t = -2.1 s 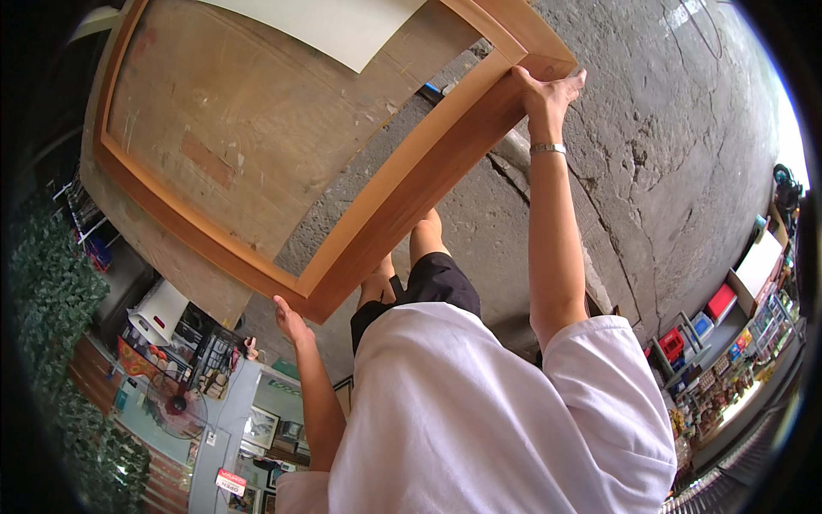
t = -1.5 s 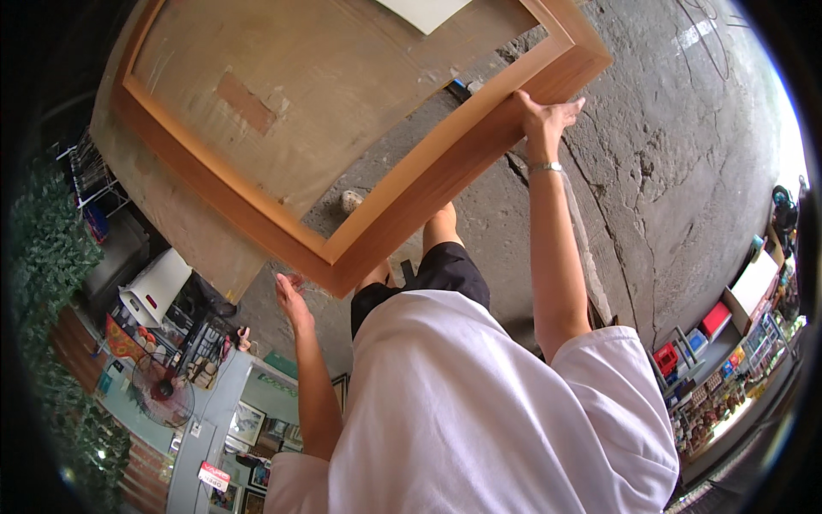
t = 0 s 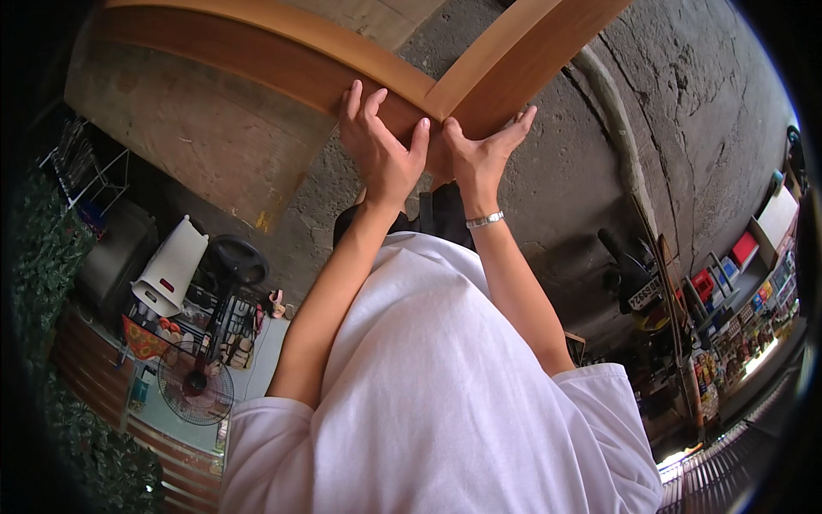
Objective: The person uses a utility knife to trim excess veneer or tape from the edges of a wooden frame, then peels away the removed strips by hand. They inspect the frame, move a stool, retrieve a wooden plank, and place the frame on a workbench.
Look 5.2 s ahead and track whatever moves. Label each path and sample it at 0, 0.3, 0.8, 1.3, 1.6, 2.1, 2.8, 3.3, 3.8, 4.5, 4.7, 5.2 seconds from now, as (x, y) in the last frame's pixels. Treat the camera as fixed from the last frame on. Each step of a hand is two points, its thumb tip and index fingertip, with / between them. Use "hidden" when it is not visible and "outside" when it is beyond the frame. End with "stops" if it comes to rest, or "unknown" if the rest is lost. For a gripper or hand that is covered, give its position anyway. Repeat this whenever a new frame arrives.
large wooden picture frame: (385, 58) (382, 53) (382, 54) (385, 60) (386, 56) outside outside outside outside outside outside outside
left hand: (425, 122)/(383, 89) (430, 110)/(382, 76) (438, 114)/(370, 75) (429, 117)/(364, 81) (400, 103)/(335, 79) (158, 29)/(181, 16) (235, 124)/(242, 97) (432, 90)/(434, 74) (444, 77)/(455, 75) (402, 201)/(414, 193) (377, 236)/(391, 226) (323, 231)/(335, 224)
right hand: (448, 122)/(535, 109) (453, 105)/(538, 94) (486, 114)/(527, 106) (447, 115)/(514, 98) (473, 115)/(499, 105) (597, 107)/(569, 98) (694, 136)/(671, 133) unknown

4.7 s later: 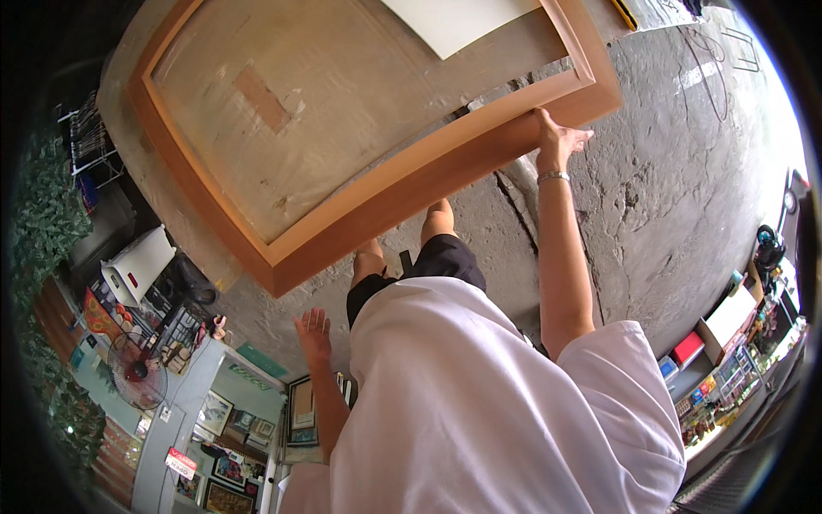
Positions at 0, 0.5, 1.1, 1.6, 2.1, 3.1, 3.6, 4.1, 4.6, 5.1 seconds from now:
large wooden picture frame: (353, 96) (330, 134) (317, 171) (316, 178) (317, 173) (354, 137) (317, 56) (303, 55) (316, 63) (315, 70)
left hand: (291, 317)/(306, 310) (259, 300)/(270, 295) (271, 270)/(278, 265) (259, 276)/(267, 274) (168, 206)/(178, 197) (149, 119)/(166, 119) (179, 258)/(194, 252) (242, 255)/(253, 254) (249, 251)/(262, 250) (251, 251)/(263, 252)
right hand: (536, 106)/(591, 135) (420, 166)/(492, 183) (322, 233)/(383, 240) (298, 257)/(348, 252) (378, 281)/(374, 268) (546, 342)/(532, 334) (565, 116)/(560, 123) (570, 31)/(577, 32) (526, 67)/(535, 76) (535, 64)/(542, 72)

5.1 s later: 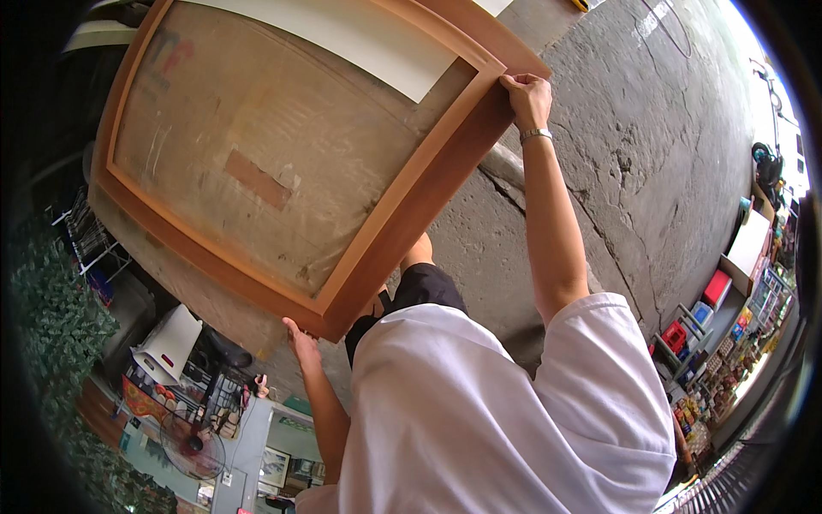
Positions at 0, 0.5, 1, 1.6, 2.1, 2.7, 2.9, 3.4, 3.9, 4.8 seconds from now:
large wooden picture frame: (295, 135) (295, 140) (290, 140) (284, 174) (277, 178) (282, 121) (266, 109) stops
left hand: (282, 318)/(293, 314) (282, 316)/(294, 311) (291, 318)/(307, 317) (295, 341)/(297, 341) (323, 324)/(305, 305) (357, 303)/(320, 292) (356, 295)/(320, 283) (461, 192)/(423, 164) (592, 104)/(580, 83) (612, 69)/(603, 73)
right hand: (502, 77)/(510, 82) (506, 71)/(513, 76) (440, 145)/(450, 146) (357, 258)/(368, 258) (367, 291)/(372, 292) (491, 310)/(491, 311) (511, 298)/(509, 298) (593, 244)/(587, 245) (590, 278)/(585, 283) (705, 128)/(701, 129)

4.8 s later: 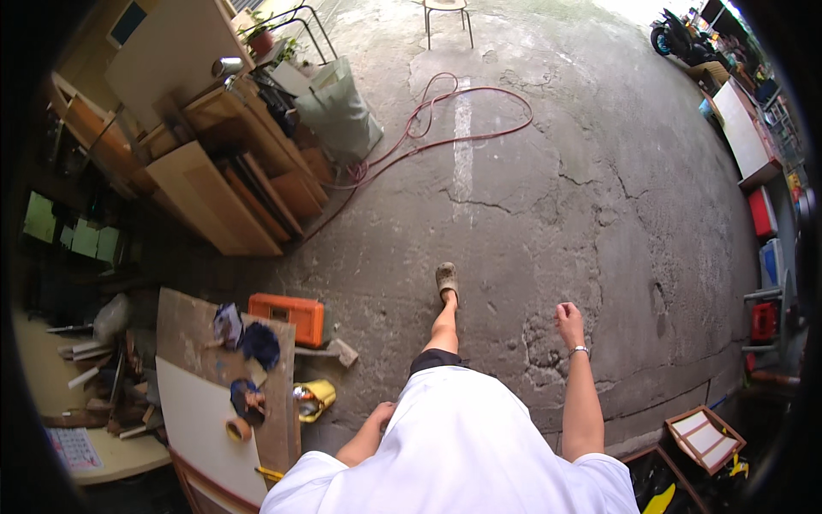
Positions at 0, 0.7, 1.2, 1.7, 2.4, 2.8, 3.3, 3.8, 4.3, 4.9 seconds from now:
round stool with metal legs: (446, 10) (446, 10) (446, 10) (446, 10) (446, 10) (446, 10) (449, 11) (426, 3) (388, 3) (352, 4)
left hand: (399, 400)/(399, 404) (445, 136)/(442, 143) (464, 139)/(461, 151) (454, 24)/(455, 29) (451, 37)/(453, 44) (401, 11)/(401, 17) (454, 9)/(461, 15) (406, 16)/(412, 20) (344, 20)/(345, 25) (331, 14)/(337, 18)
right hand: (558, 308)/(556, 312) (556, 252)/(556, 261) (579, 93)/(579, 97) (553, 77)/(556, 84) (487, 2)/(491, 4) (444, 1)/(444, 1) (434, 12)/(431, 15) (408, 3)/(413, 4) (372, 2)/(375, 1) (332, 7)/(335, 8)

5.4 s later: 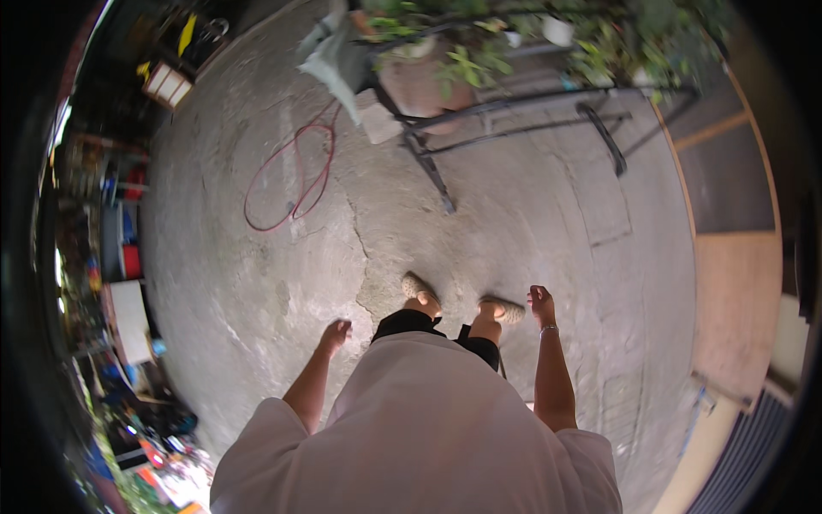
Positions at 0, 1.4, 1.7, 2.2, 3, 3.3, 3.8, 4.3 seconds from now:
left hand: (351, 321)/(352, 324) (259, 263)/(265, 265) (203, 229)/(205, 230) (195, 136)/(199, 136) (213, 92)/(215, 99) (234, 44)/(235, 48) outside/(287, 3) outside
right hand: (532, 288)/(529, 289) (278, 132)/(286, 131) (286, 147)/(294, 152) (265, 133)/(275, 139) (265, 71)/(270, 77) (258, 74)/(258, 81) (279, 51)/(280, 55) outside

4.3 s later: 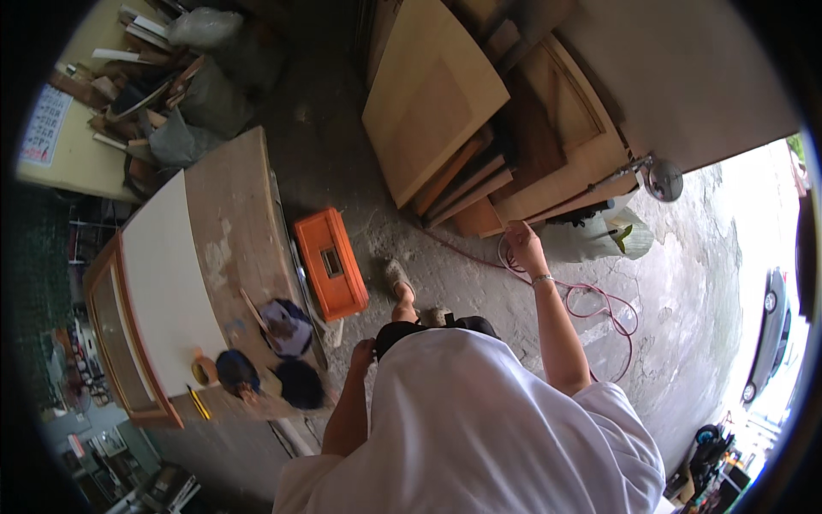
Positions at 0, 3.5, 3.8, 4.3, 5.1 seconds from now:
long thin paint-stained plank: (527, 32) (634, 495) (623, 486) (673, 464) (775, 273)
left hand: (372, 335)/(374, 338) (546, 309)/(537, 310) (632, 308)/(625, 306) (635, 300)/(627, 301) (676, 222)/(671, 225)

